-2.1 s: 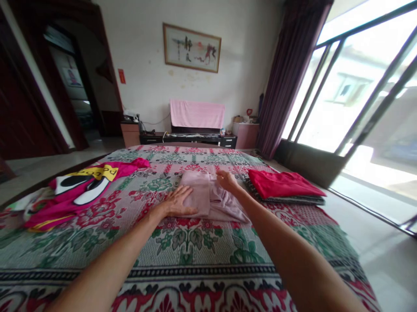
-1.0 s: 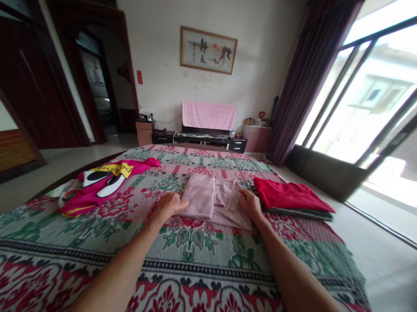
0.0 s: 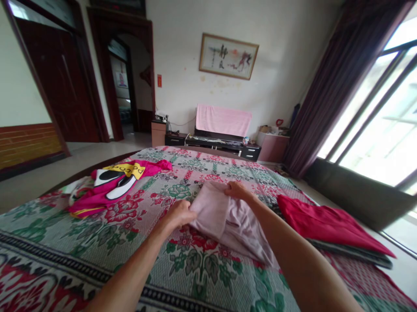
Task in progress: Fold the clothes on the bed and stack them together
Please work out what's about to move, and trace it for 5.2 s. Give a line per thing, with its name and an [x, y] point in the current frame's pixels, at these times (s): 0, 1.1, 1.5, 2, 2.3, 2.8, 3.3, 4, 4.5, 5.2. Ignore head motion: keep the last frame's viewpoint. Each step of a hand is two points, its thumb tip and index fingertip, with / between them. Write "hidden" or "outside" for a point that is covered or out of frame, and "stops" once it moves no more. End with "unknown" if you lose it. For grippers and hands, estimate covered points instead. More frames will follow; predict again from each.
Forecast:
pale pink shirt: [225, 218] [207, 205] [208, 204] [210, 187] [197, 189] [198, 190] [202, 206] stops
left hand: [192, 216]/[192, 216] [189, 231]/[203, 229] [191, 227]/[201, 229] [190, 189]/[193, 190] [176, 184]/[175, 186] [179, 196]/[175, 182] [173, 199]/[175, 186] [175, 196]/[177, 191] [173, 193]/[175, 193] [170, 201]/[164, 210]
right hand: [228, 191]/[228, 192] [240, 200]/[238, 201] [241, 205]/[238, 199] [234, 179]/[233, 177] [221, 175]/[220, 168] [219, 184]/[218, 183] [234, 209]/[229, 197] [225, 204]/[222, 198] [225, 199]/[223, 194] [233, 206]/[237, 217]

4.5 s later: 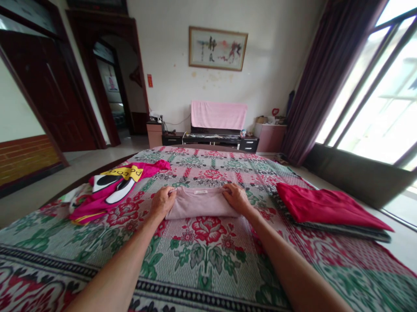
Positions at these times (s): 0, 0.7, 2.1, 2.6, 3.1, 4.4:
pale pink shirt: [201, 204] [202, 203] [202, 203] [195, 202] [258, 189] [321, 200]
left hand: [173, 192]/[175, 191] [170, 200]/[166, 210] [178, 202]/[174, 207] [179, 193]/[175, 197] unknown
right hand: [225, 192]/[222, 188] [233, 199]/[238, 209] [228, 200]/[229, 205] [229, 197]/[230, 201] [305, 189]/[302, 193] [255, 200]/[248, 198]

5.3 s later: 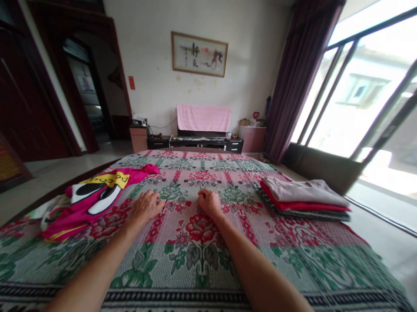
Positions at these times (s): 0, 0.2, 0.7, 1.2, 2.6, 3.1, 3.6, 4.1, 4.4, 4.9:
magenta shirt with yellow cartoon print: [94, 197] [94, 197] [94, 197] [98, 193] [137, 192] [153, 193] [157, 194] [151, 191] [154, 194] [184, 188]
left hand: [161, 200]/[158, 199] [159, 199]/[158, 199] [142, 195]/[145, 193] [126, 196]/[126, 187] [145, 188]/[142, 179] [135, 192]/[139, 186] [135, 199]/[140, 195] [131, 194]/[136, 189] [125, 193]/[130, 188] [130, 190]/[134, 185]
right hand: [203, 196]/[198, 195] [202, 195]/[198, 194] [202, 195]/[198, 194] [201, 195]/[199, 194] [201, 194]/[198, 194] [201, 189]/[198, 193] [192, 194]/[189, 198] [174, 213]/[172, 198] [192, 201]/[185, 201] [227, 177]/[226, 173]

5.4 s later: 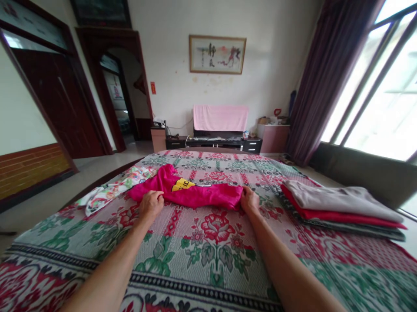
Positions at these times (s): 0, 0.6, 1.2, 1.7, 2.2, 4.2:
magenta shirt with yellow cartoon print: [192, 192] [187, 193] [183, 194] [180, 193] [194, 190] [199, 195]
left hand: [160, 196]/[163, 193] [160, 200]/[166, 195] [160, 199]/[165, 195] [149, 200]/[153, 194] [160, 194]/[161, 191] [153, 191]/[151, 186]
right hand: [242, 190]/[239, 189] [240, 193]/[236, 190] [222, 204]/[222, 194] [232, 202]/[224, 194] [244, 189]/[244, 184] [248, 188]/[247, 184]

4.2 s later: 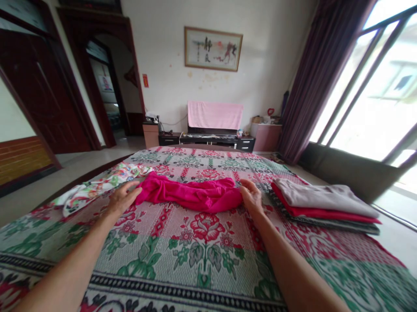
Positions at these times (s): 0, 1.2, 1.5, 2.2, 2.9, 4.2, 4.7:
magenta shirt with yellow cartoon print: [190, 193] [184, 191] [195, 204] [197, 206] [195, 203] [202, 188] [197, 186]
left hand: [141, 188]/[140, 184] [106, 188]/[104, 185] [126, 183]/[117, 178] [145, 194]/[137, 191] [134, 174]/[134, 173] [152, 175]/[156, 171] [145, 187]/[148, 181]
right hand: [240, 186]/[239, 182] [245, 182]/[245, 187] [236, 184]/[235, 186] [227, 195]/[228, 185] [235, 185]/[233, 182] [237, 181]/[234, 179] [214, 199]/[217, 188]

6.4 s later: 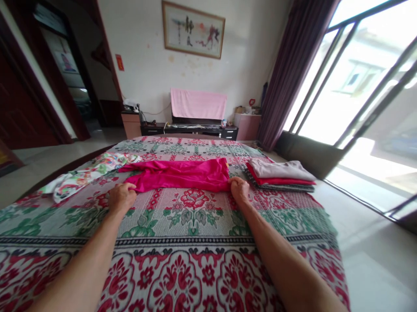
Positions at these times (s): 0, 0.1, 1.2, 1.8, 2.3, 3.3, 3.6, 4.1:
left hand: [131, 191]/[136, 188] [129, 192]/[133, 188] [130, 181]/[125, 179] [129, 182]/[127, 179] [117, 178]/[118, 178] [110, 185]/[111, 179] [112, 192]/[119, 189] [113, 190]/[119, 188]
right hand: [234, 183]/[226, 183] [236, 181]/[230, 179] [217, 185]/[216, 189] [216, 185]/[216, 190] [216, 185]/[217, 190] [216, 189]/[212, 187] [217, 188]/[213, 187] [225, 179]/[221, 178]

